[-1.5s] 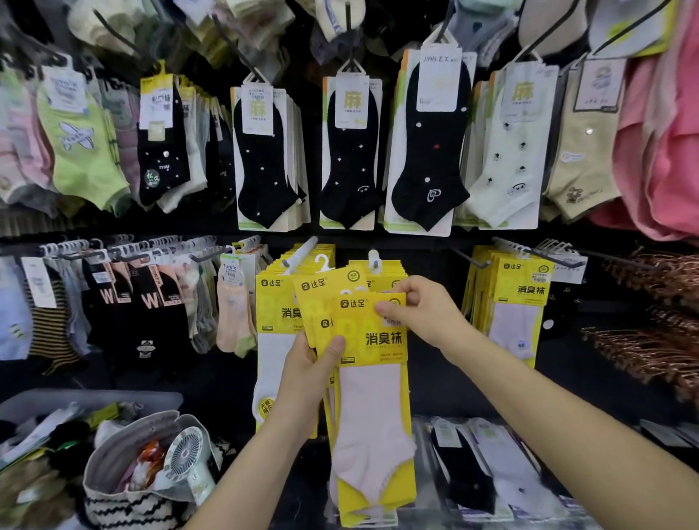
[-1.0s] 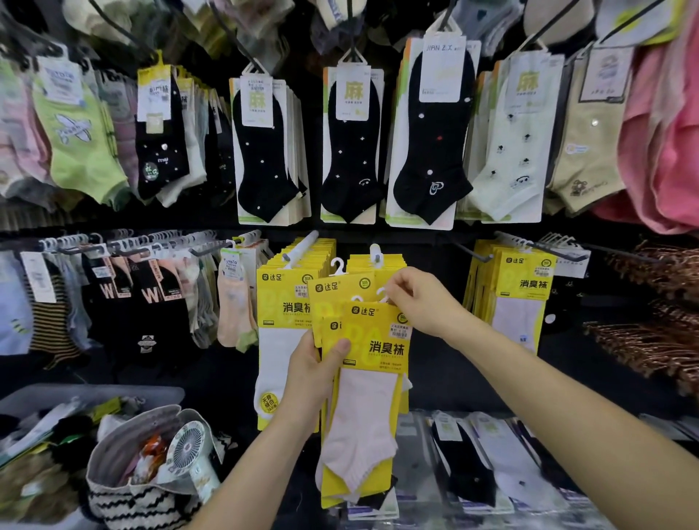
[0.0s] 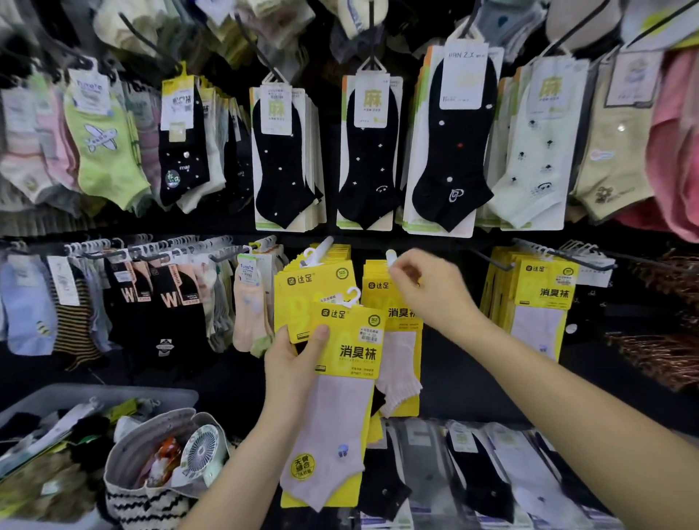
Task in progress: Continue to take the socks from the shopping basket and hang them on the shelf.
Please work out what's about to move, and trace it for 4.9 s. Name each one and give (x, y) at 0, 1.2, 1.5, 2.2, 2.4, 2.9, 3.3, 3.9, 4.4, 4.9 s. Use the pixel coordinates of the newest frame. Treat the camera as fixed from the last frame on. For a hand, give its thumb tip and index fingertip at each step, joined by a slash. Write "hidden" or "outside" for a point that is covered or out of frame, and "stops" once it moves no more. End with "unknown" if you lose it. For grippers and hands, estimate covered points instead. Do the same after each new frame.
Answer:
lavender socks with blue motif on yellow card: (333, 407) (395, 354) (418, 375) hidden hidden hidden hidden hidden hidden hidden
black socks on yellow card: (300, 301) (329, 381) (380, 384) (401, 372) (397, 370) (401, 366) (397, 349) (396, 347) (402, 342) (395, 333)
left hand: (326, 326)/(322, 317) (317, 340)/(324, 337) (368, 342)/(375, 342) (383, 331)/(387, 331) (383, 329)/(386, 331) (385, 331)/(376, 328) (378, 274)/(361, 262) (365, 260)/(370, 267) (387, 287)/(385, 268) (389, 288)/(391, 266)
right hand: (389, 271)/(387, 277) (402, 263)/(402, 268) (388, 287)/(387, 296) (397, 277)/(398, 285) (398, 278)/(400, 286) (396, 270)/(400, 278) (398, 294)/(411, 271) (431, 254)/(406, 263) (408, 287)/(417, 267) (400, 287)/(417, 263)

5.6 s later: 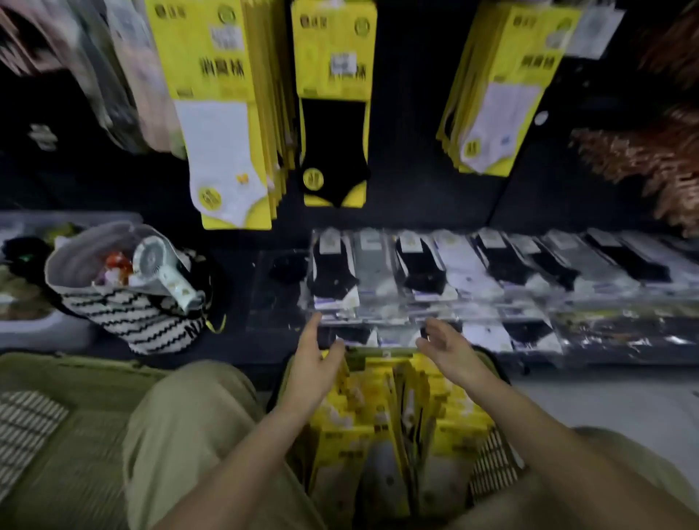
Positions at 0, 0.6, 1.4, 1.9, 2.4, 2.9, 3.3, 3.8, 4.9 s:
cream socks with green motif on yellow card: (339, 475) (345, 488) (338, 489) (354, 468) (385, 345) (381, 149) (370, 111) (330, 99) hidden
lavender socks with blue motif on yellow card: hidden hidden hidden hidden hidden (327, 200) (268, 128) (250, 128) (336, 140)
left hand: (340, 345)/(318, 317) (331, 451)/(314, 425) (341, 472)/(315, 433) (353, 438)/(329, 407) (376, 305)/(352, 282) (362, 128)/(320, 105) (250, 43)/outside (234, 32)/outside (221, 33)/outside
right hand: (415, 346)/(423, 326) (363, 454)/(382, 419) (344, 474)/(360, 437) (359, 426)/(361, 414) (378, 294)/(391, 292) (406, 107)/(403, 107) (388, 43)/(388, 51) (357, 46)/(380, 54) (347, 33)/(356, 38)

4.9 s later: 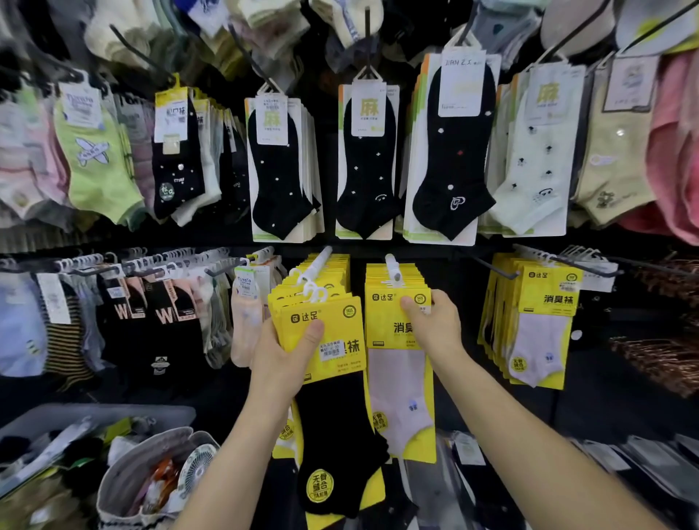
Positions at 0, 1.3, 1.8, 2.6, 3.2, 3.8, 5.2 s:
black socks on yellow card: (332, 407) (407, 377) (398, 363) (398, 363) hidden hidden hidden
black socks with yellow motif on yellow card: hidden (323, 420) (318, 426) (425, 398) (400, 373) hidden hidden
black socks with yellow motif on yellow card: hidden hidden hidden (338, 414) (331, 422) (398, 415) (416, 373)
white butterfly socks on yellow card: hidden hidden hidden hidden hidden (349, 428) (366, 404)
left hand: (325, 319)/(313, 299) (306, 319)/(302, 301) (308, 323)/(308, 300) (310, 313)/(316, 299) (317, 319)/(321, 308) (350, 315)/(355, 308) (356, 320)/(354, 315)
right hand: (404, 294)/(412, 298) (427, 288)/(433, 295) (418, 296)/(441, 287) (431, 305)/(433, 306) (410, 303)/(419, 306) (404, 318)/(407, 324) (389, 298)/(402, 296)

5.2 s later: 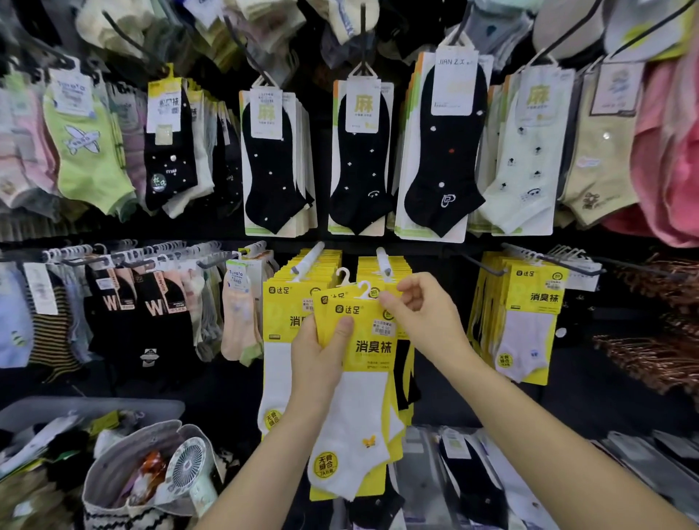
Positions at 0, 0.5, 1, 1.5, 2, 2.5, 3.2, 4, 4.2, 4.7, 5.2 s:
white butterfly socks on yellow card: (355, 396) (388, 366) (405, 361) hidden hidden hidden hidden hidden hidden hidden hidden
white butterfly socks on yellow card: hidden (313, 379) (355, 398) (390, 375) (385, 367) (382, 364) (382, 383) stops
left hand: (347, 314)/(345, 308) (292, 313)/(299, 295) (346, 322)/(349, 325) (371, 307)/(351, 285) (379, 296)/(374, 272) (364, 320)/(380, 320) outside outside outside outside outside
right hand: (380, 293)/(393, 291) (409, 279)/(413, 283) (410, 285)/(414, 290) (406, 294)/(401, 302) (386, 312)/(403, 283) (379, 346)/(393, 318) outside outside outside outside outside

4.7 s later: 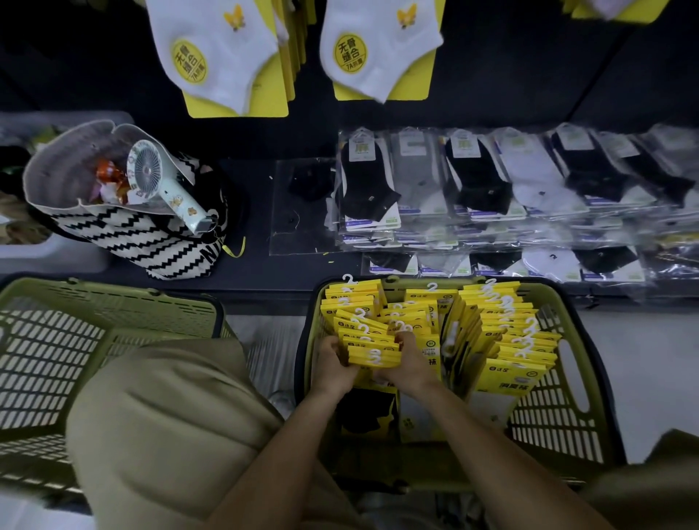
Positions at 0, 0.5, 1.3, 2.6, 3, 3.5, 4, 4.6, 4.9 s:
black socks on yellow card: (369, 393) (395, 389) (504, 256) outside outside hidden hidden hidden hidden
left hand: (365, 363)/(343, 337) (385, 348)/(348, 309) (451, 172)/(409, 123) outside unknown
right hand: (372, 375)/(388, 335) (392, 340)/(402, 310) (500, 136)/(489, 140) outside outside outside outside outside outside

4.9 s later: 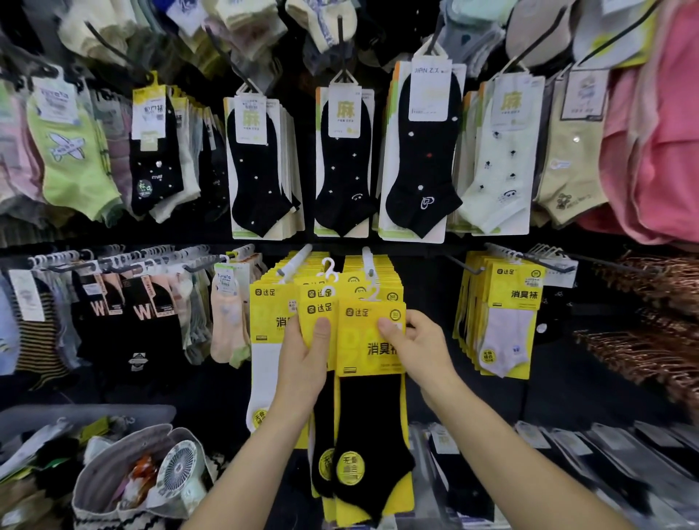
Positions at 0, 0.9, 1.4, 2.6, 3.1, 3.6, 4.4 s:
black socks on yellow card: (372, 407) (375, 362) hidden hidden hidden hidden hidden
black socks with yellow motif on yellow card: (323, 404) (295, 416) (362, 415) (374, 375) (382, 371) hidden hidden
lavender socks with blue motif on yellow card: hidden hidden hidden (290, 396) (315, 397) (385, 381) (377, 362)
grey socks with red motif on yellow card: hidden hidden hidden hidden hidden (324, 387) (304, 393)
left hand: (324, 313)/(319, 300) (264, 331)/(270, 317) (334, 329)/(332, 321) (265, 331)/(273, 318) (300, 327)/(304, 317) (297, 329)/(308, 325) (275, 337)/(290, 332)
right hand: (378, 319)/(380, 318) (385, 305)/(397, 308) (364, 342)/(375, 344) (386, 308)/(386, 309) (357, 326)/(377, 325) (401, 307)/(402, 306) (383, 296)/(386, 299)

